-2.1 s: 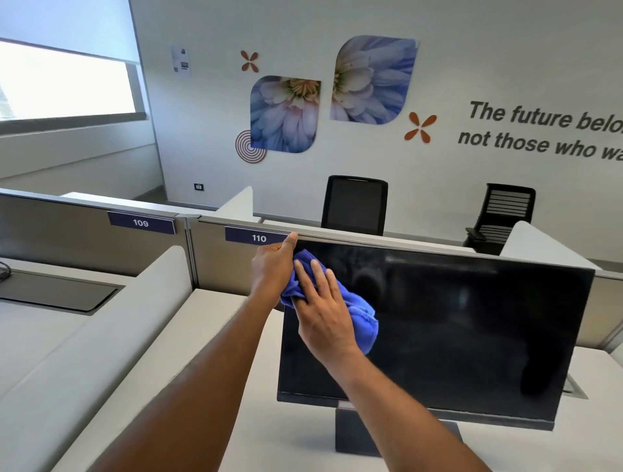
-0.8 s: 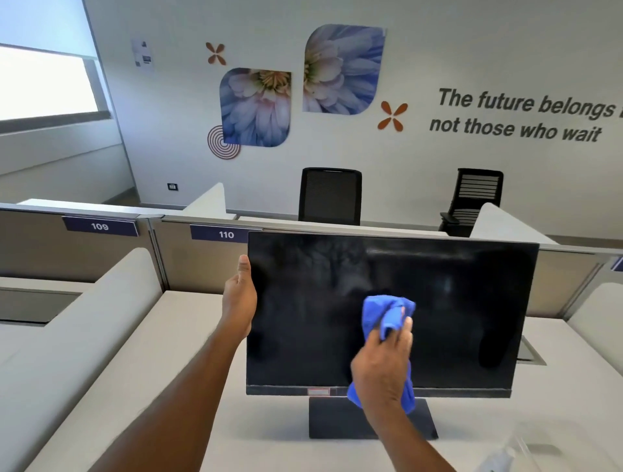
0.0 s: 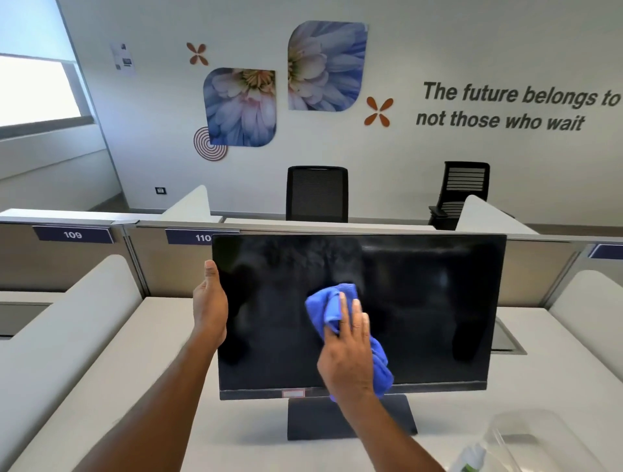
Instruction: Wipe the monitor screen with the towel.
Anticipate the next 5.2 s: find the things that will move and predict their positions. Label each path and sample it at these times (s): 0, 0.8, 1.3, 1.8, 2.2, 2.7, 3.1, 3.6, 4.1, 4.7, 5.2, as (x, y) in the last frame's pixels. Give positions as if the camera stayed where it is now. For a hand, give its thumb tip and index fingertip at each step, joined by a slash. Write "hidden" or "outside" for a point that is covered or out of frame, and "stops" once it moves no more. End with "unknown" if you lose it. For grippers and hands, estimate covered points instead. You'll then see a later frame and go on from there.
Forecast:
blue microfiber towel: (348, 331) (387, 339) (435, 336) (477, 332) (487, 314) (462, 373) (467, 367) (447, 355) (400, 360) (351, 371) (390, 361)
left hand: (209, 260)/(225, 285) (207, 282)/(216, 301) (204, 282)/(216, 302) (208, 281)/(228, 301) (211, 282)/(230, 303) (206, 286)/(223, 304) (208, 284)/(223, 304) (206, 285)/(219, 303) (207, 285)/(217, 302) (205, 288)/(216, 301) (206, 283)/(221, 299)
right hand: (341, 347)/(335, 312) (381, 354)/(375, 323) (425, 351)/(432, 323) (469, 343)/(479, 318) (479, 325)/(488, 298) (457, 368)/(467, 352) (461, 373)/(470, 352) (439, 357)/(452, 335) (395, 387)/(394, 355) (338, 399)/(341, 367) (374, 383)/(386, 356)

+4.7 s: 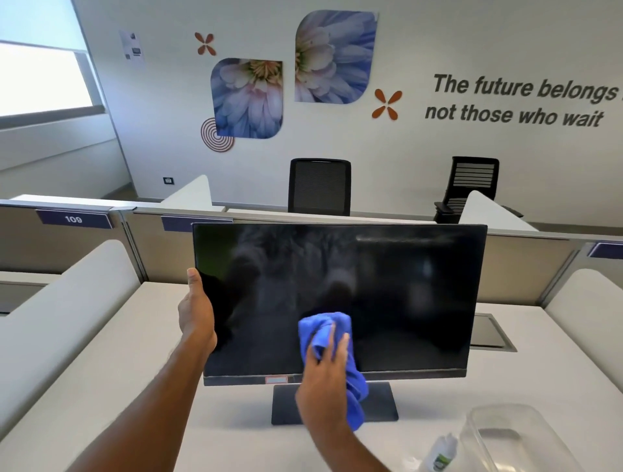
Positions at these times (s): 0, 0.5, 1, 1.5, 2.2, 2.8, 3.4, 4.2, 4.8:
blue microfiber towel: (331, 358) (370, 350) (274, 358) (314, 349) (242, 328) (255, 385) (252, 377) (362, 384) (277, 372)
left hand: (188, 271)/(202, 285) (189, 266)/(206, 283) (185, 268)/(205, 283) (195, 274)/(215, 285) (192, 292)/(224, 312) (193, 296)/(224, 315) (195, 294)/(221, 317) (199, 297)/(222, 311) (197, 292)/(224, 314)
right hand: (316, 384)/(322, 354) (353, 371)/(368, 345) (247, 376)/(247, 344) (295, 369)/(308, 342) (212, 341)/(208, 315) (223, 416)/(215, 385) (218, 414)/(216, 377) (337, 412)/(352, 397) (258, 398)/(254, 354)

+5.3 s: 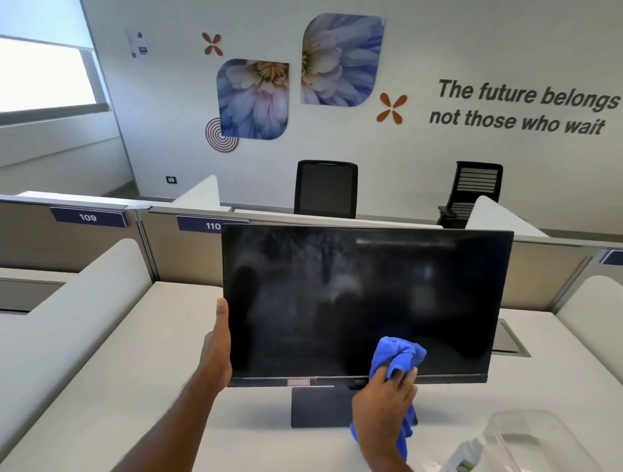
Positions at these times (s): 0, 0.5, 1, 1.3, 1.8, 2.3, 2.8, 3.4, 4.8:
blue microfiber towel: (393, 380) (303, 389) (413, 373) (383, 375) (424, 371) (431, 374) (412, 381) (435, 378) (458, 384)
left hand: (222, 300)/(238, 314) (223, 296)/(240, 313) (219, 302)/(232, 315) (224, 329)/(217, 348) (346, 373)/(303, 335) (355, 402)/(343, 343) (357, 399)/(344, 346) (342, 384)/(342, 376) (340, 377)/(340, 370)
right hand: (374, 405)/(387, 377) (287, 419)/(279, 367) (392, 403)/(415, 365) (368, 416)/(375, 358) (402, 397)/(424, 362) (415, 403)/(426, 371) (392, 417)/(407, 364) (414, 393)/(441, 371) (447, 374)/(463, 367)

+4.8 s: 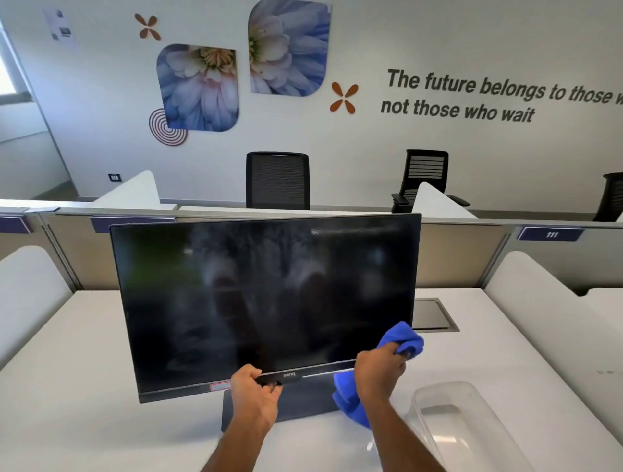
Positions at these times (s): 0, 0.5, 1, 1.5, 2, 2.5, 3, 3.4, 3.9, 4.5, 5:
blue microfiber towel: (383, 366) (323, 395) (334, 392) (305, 391) (223, 417) (232, 412) (199, 409) (262, 417) (202, 413) (295, 411) (339, 395)
left hand: (264, 374)/(264, 366) (262, 378)/(260, 371) (259, 382)/(257, 375) (133, 374)/(157, 363) (139, 376)/(165, 362) (144, 378)/(168, 365) (145, 373)/(179, 374) (138, 376)/(164, 373) (146, 369)/(181, 375) (183, 372)/(230, 369) (196, 365)/(235, 373)
right hand: (372, 358)/(388, 349) (291, 430)/(312, 379) (314, 393)/(327, 360) (300, 377)/(298, 375) (182, 459)/(197, 400) (198, 457)/(225, 391) (167, 457)/(151, 424) outside/(254, 373) (177, 447)/(161, 409) (278, 405)/(301, 367) (329, 409)/(341, 391)

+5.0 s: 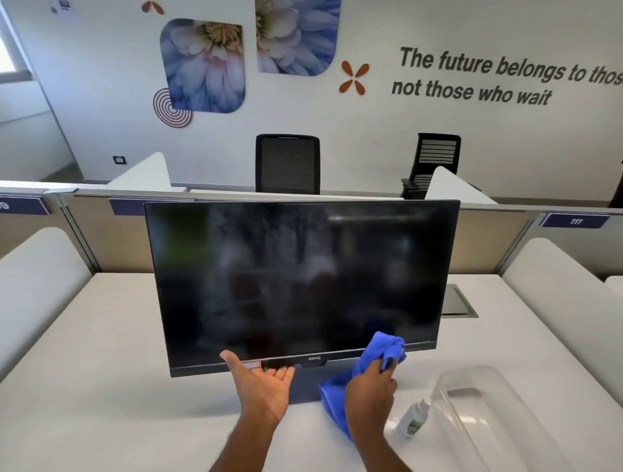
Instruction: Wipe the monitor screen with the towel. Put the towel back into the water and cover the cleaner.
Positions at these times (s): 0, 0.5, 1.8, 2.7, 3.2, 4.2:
blue microfiber towel: (365, 378) (388, 368) (370, 454) (449, 405) (526, 431) (496, 442)
left hand: (227, 347)/(262, 355) (230, 344)/(259, 354) (361, 421)/(361, 417) (419, 370)/(420, 368) (491, 409)/(483, 398) (492, 415)/(463, 402)
right hand: (356, 392)/(367, 374) (391, 356)/(413, 345) (371, 422)/(370, 400) (453, 380)/(435, 371) (523, 407)/(512, 403) (492, 426)/(498, 439)

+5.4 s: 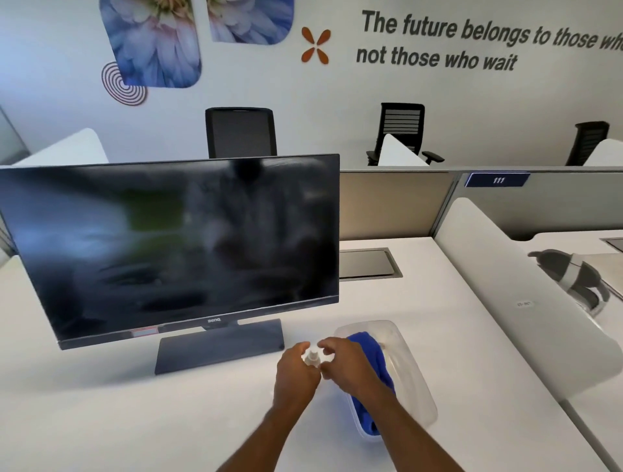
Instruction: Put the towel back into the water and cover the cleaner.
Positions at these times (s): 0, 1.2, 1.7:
small white cleaner spray bottle: (312, 358) (398, 338) (391, 332)
left hand: (318, 357)/(314, 350) (388, 342)/(402, 347) (383, 342)/(392, 341)
right hand: (320, 362)/(319, 346) (397, 334)/(402, 340) (391, 329)/(394, 336)

